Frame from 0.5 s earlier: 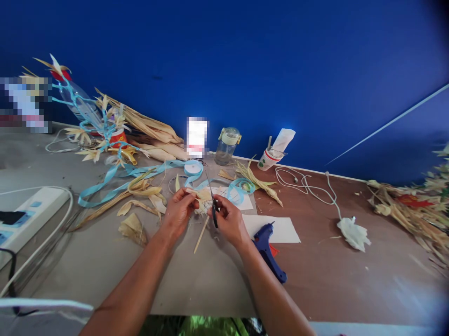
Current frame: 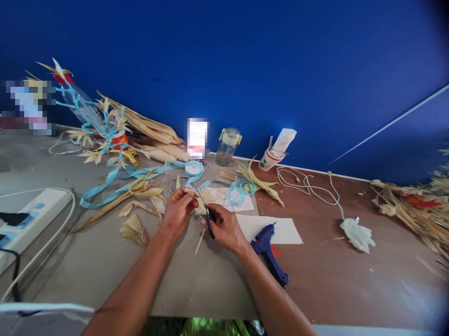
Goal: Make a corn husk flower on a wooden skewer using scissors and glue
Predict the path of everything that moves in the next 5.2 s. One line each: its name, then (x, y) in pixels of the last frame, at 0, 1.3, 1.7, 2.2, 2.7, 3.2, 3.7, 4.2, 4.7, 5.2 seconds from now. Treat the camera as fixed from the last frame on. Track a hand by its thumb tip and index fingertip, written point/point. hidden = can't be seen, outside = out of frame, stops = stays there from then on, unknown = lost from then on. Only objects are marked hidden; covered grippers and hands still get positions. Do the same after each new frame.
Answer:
black-handled scissors: (208, 215) (207, 217) (205, 218) (203, 220) (202, 220) (217, 207) (223, 206) stops
small corn husk petal: (193, 192) (192, 192) (191, 191) (189, 190) (188, 189) (190, 192) (193, 192) (209, 201) (214, 205) (215, 204)
broad pale corn husk piece: (201, 205) (201, 202) (199, 203) (197, 203) (197, 203) (201, 199) (207, 192) stops
left hand: (197, 193)/(193, 194) (196, 192)/(193, 194) (196, 192)/(193, 194) (195, 194)/(190, 193) (194, 194)/(189, 193) (196, 194)/(193, 194) (196, 192)/(193, 192) (210, 201)/(207, 200) (214, 202)/(209, 207) (215, 207)/(212, 208)
right hand: (204, 221)/(203, 207) (203, 222)/(202, 212) (204, 224)/(201, 215) (202, 224)/(201, 218) (202, 226)/(201, 219) (216, 212)/(218, 202) (224, 213)/(219, 203) (213, 204)/(211, 200) (219, 203)/(219, 206) (216, 204)/(220, 212)

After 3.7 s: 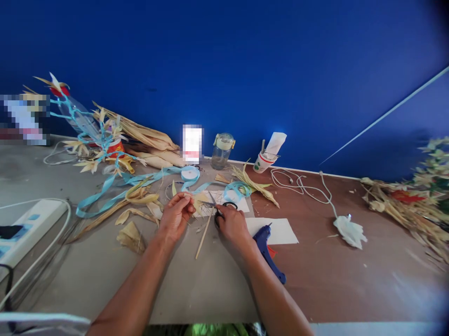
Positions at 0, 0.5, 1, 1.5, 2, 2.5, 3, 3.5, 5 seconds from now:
small corn husk petal: (189, 197) (206, 205) (210, 209) (211, 208) (212, 209) (212, 209) (212, 210) (217, 209) (212, 209)
left hand: (192, 197)/(189, 197) (206, 205)/(203, 204) (210, 206)/(206, 211) (211, 211)/(208, 212) (214, 214)/(207, 216) (214, 214)/(209, 216) (214, 214)/(209, 217) (207, 210)/(204, 216) (212, 212)/(207, 216)
right hand: (221, 217)/(215, 207) (209, 208)/(207, 204) (215, 206)/(215, 209) (212, 208)/(216, 216) (211, 211)/(215, 218) (211, 211)/(215, 219) (211, 212)/(215, 218) (217, 206)/(220, 213) (216, 208)/(216, 215)

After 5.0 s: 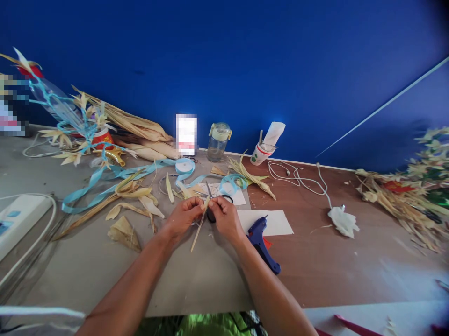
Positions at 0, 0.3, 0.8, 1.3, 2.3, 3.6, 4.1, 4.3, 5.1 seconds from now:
small corn husk petal: (207, 203) (206, 201) (216, 199) (216, 200) (220, 199) (218, 200) (212, 203) (209, 205) (217, 204)
left hand: (207, 205)/(202, 210) (207, 204)/(201, 209) (180, 187)/(181, 192) (174, 196)/(182, 192) (179, 198)/(186, 197) (182, 211)/(184, 216) (190, 205)/(194, 209) (195, 205)/(199, 209) (202, 203)/(202, 199)
right hand: (212, 201)/(211, 208) (212, 200)/(210, 206) (217, 197)/(218, 205) (219, 197)/(221, 205) (223, 196)/(223, 202) (221, 197)/(221, 204) (214, 203)/(214, 209) (210, 206)/(209, 209) (219, 205)/(220, 207)

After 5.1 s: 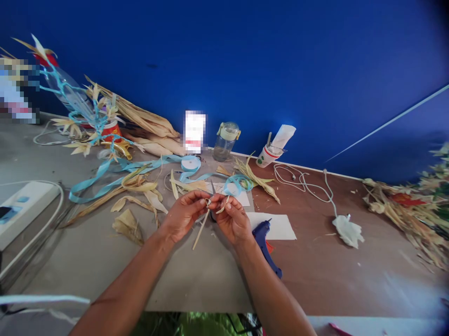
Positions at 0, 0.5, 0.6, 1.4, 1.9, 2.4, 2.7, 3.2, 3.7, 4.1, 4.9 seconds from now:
small corn husk petal: (223, 204) (218, 203) (216, 204) (210, 206) (216, 203) (216, 202) (216, 202) (215, 201) (218, 202) (218, 202) (214, 201)
left hand: (208, 202)/(207, 198) (207, 201)/(205, 203) (208, 203)/(206, 206) (210, 201)/(207, 204) (214, 206)/(213, 202) (219, 207)/(214, 204) (218, 206)/(216, 205) (217, 204)/(213, 207) (216, 205)/(216, 207) (219, 209)/(216, 211) (216, 205)/(213, 211)
right hand: (226, 205)/(226, 208) (222, 202)/(222, 206) (218, 205)/(218, 208) (211, 206)/(211, 209) (219, 197)/(219, 203) (219, 198)/(218, 204) (219, 198)/(219, 205) (217, 202)/(217, 206) (220, 199)/(221, 206) (220, 201)/(220, 208) (220, 203)/(215, 200)

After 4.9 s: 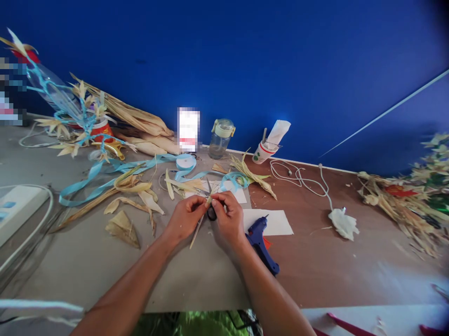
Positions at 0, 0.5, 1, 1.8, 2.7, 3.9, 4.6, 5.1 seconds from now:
black-handled scissors: (212, 204) (212, 204) (212, 204) (220, 193) (231, 193) stops
wooden skewer: (197, 230) (197, 230) (197, 230) (197, 230) (206, 240) (212, 245) stops
small corn husk petal: (209, 200) (208, 197) (198, 191) (196, 190) (196, 188) (166, 173) (173, 174) (176, 178)
left hand: (211, 203)/(208, 210) (206, 201)/(205, 207) (199, 197)/(199, 199) (198, 195)/(197, 199) (196, 195)/(196, 198) (171, 180)/(171, 183) (177, 182)/(176, 185) (179, 183)/(179, 189)
right hand: (215, 202)/(209, 198) (219, 198)/(217, 195) (206, 210)/(205, 208) (221, 202)/(219, 192) (213, 209)/(215, 195) (199, 208)/(196, 206) (195, 211)/(189, 204) (197, 210)/(194, 208)

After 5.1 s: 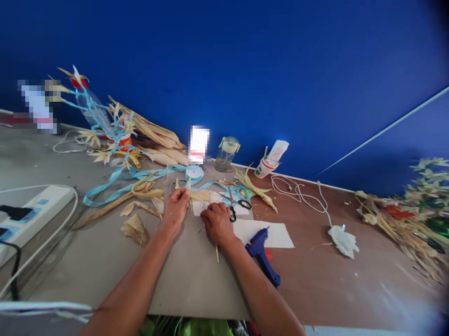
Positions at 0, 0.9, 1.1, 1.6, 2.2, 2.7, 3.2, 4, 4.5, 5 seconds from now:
small corn husk petal: (189, 185) (194, 185) (194, 185) (195, 186) (196, 188) (198, 189) (205, 195) (205, 197) stops
left hand: (192, 189)/(190, 195) (196, 192)/(194, 197) (195, 192)/(194, 197) (197, 193)/(195, 197) (197, 194)/(196, 199) (201, 196)/(199, 199) (207, 200)/(204, 201) (202, 208)/(203, 212) (204, 203)/(204, 206) (207, 203)/(206, 206)
right hand: (204, 216)/(201, 215) (206, 214)/(204, 215) (207, 215)/(204, 213) (207, 219)/(207, 219) (206, 225)/(207, 228) (212, 217)/(209, 218) (213, 208)/(208, 207) (219, 205)/(215, 205) (212, 209)/(209, 210) (210, 209)/(208, 212)

